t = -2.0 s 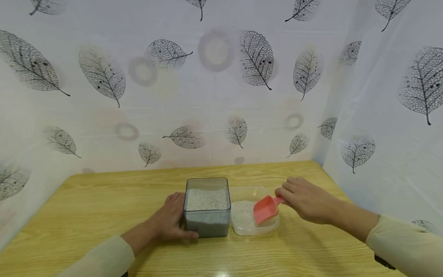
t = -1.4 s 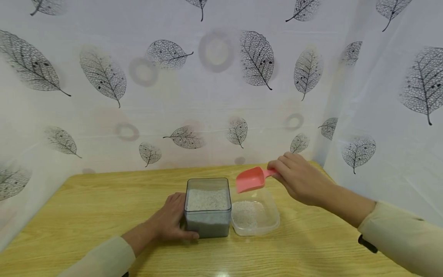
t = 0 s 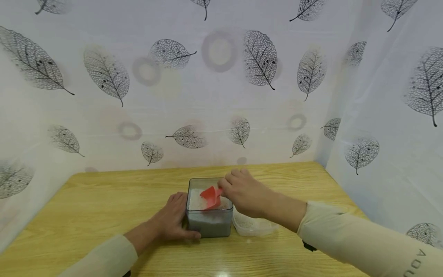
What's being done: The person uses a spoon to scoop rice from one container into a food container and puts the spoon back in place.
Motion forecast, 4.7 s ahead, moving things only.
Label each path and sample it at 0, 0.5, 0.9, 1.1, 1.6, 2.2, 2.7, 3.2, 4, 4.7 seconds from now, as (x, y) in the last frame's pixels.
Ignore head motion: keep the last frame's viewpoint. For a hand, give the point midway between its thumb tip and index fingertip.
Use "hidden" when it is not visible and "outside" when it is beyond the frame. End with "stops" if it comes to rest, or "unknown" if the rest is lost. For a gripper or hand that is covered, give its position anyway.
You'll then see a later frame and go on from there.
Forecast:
red plastic scoop: (212, 197) (210, 197) (211, 196) (213, 195) (222, 184) (256, 178) (272, 195) (279, 194) (282, 196) (276, 206)
right hand: (221, 194) (219, 196) (226, 193) (229, 192) (241, 182) (274, 179) (289, 193) (295, 193) (300, 193) (292, 202)

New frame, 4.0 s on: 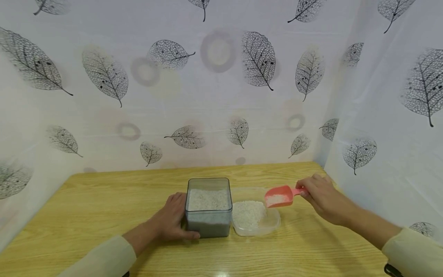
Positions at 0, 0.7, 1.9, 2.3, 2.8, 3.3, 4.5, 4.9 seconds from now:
red plastic scoop: (281, 196) (274, 206) (244, 174) (223, 188) (219, 195) (220, 199) (209, 200) (211, 196)
right hand: (298, 193) (290, 202) (261, 169) (236, 180) (229, 182) (229, 194) (225, 197) (228, 193)

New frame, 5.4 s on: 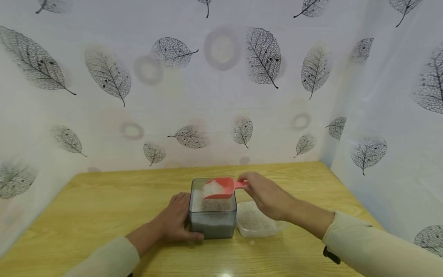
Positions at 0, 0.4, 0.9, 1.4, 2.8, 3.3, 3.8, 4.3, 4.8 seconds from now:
red plastic scoop: (221, 188) (235, 179) (256, 179) (268, 190) (263, 180) (241, 181) (222, 194) (214, 203) (211, 203)
right hand: (241, 185) (256, 176) (275, 179) (285, 189) (279, 179) (259, 177) (235, 189) (224, 200) (221, 201)

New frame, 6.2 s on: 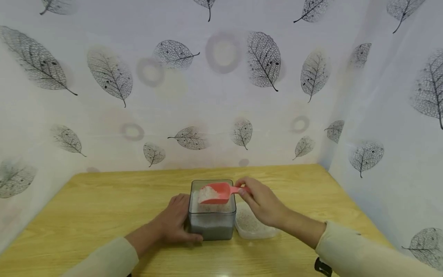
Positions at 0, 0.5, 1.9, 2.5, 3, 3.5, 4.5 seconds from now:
red plastic scoop: (218, 193) (235, 182) (276, 193) (280, 194) (285, 192) (283, 193) (255, 182)
right hand: (235, 190) (255, 181) (290, 193) (294, 194) (300, 192) (298, 194) (274, 184)

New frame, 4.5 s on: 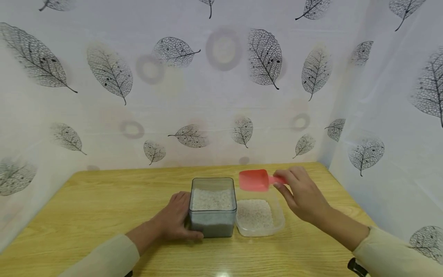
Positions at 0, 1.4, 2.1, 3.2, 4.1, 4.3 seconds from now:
red plastic scoop: (256, 180) (224, 184) (221, 187) (216, 192) (211, 195) (211, 194)
right hand: (274, 183) (239, 182) (233, 185) (225, 188) stops

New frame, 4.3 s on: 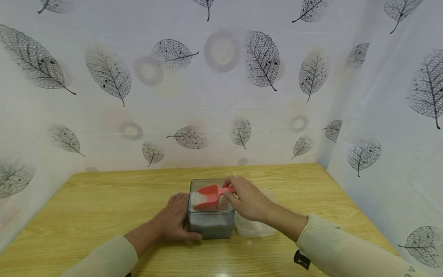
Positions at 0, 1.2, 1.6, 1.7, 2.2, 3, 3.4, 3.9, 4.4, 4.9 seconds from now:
red plastic scoop: (209, 195) (216, 188) (223, 183) (228, 182) (249, 183) (266, 206) (274, 209) (283, 204) (264, 180) (230, 182)
right hand: (223, 192) (232, 186) (241, 182) (246, 181) (267, 183) (279, 200) (288, 202) (294, 198) (283, 180) (247, 177)

